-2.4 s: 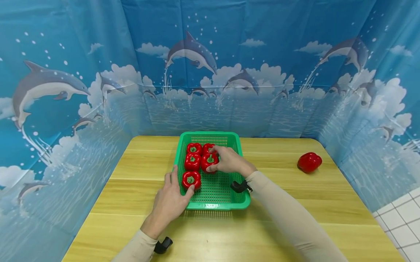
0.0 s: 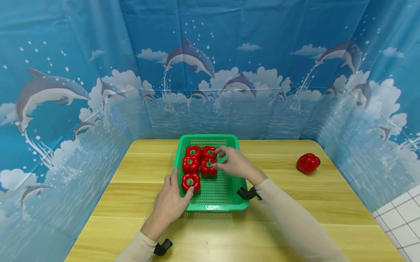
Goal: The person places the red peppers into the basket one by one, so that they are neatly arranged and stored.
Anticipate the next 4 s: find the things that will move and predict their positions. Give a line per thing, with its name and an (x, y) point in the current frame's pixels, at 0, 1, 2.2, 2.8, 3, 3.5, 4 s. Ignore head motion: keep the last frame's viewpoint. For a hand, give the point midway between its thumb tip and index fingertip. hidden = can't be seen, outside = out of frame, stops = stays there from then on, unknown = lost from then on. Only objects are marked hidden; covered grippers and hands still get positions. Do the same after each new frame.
right hand: (219, 159) (239, 160) (273, 160) (291, 157) (295, 156) (304, 156) (307, 157)

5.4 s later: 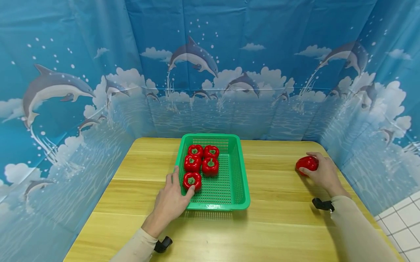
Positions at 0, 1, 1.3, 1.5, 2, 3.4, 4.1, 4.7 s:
red bell pepper: (306, 165) (300, 162) (297, 160) (296, 159) (291, 157) (271, 158) (259, 160) (246, 161)
right hand: (310, 161) (306, 157) (301, 154) (298, 153) (295, 151) (278, 154) (264, 159) (252, 161)

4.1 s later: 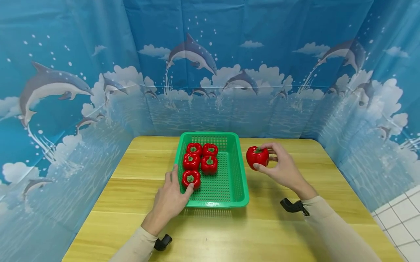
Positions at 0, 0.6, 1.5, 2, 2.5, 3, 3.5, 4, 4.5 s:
red bell pepper: (257, 158) (245, 159) (231, 164) (224, 166) (219, 168) (215, 169) (213, 172) (213, 176) (212, 178)
right hand: (263, 157) (251, 159) (235, 162) (227, 165) (222, 166) (218, 167) (216, 171) (217, 177) (216, 180)

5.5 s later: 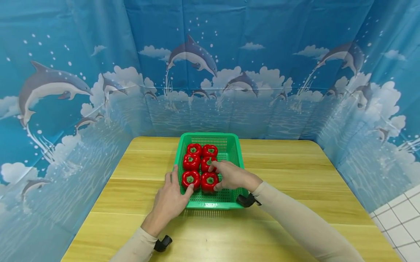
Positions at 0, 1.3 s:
right hand: (218, 181) (239, 172)

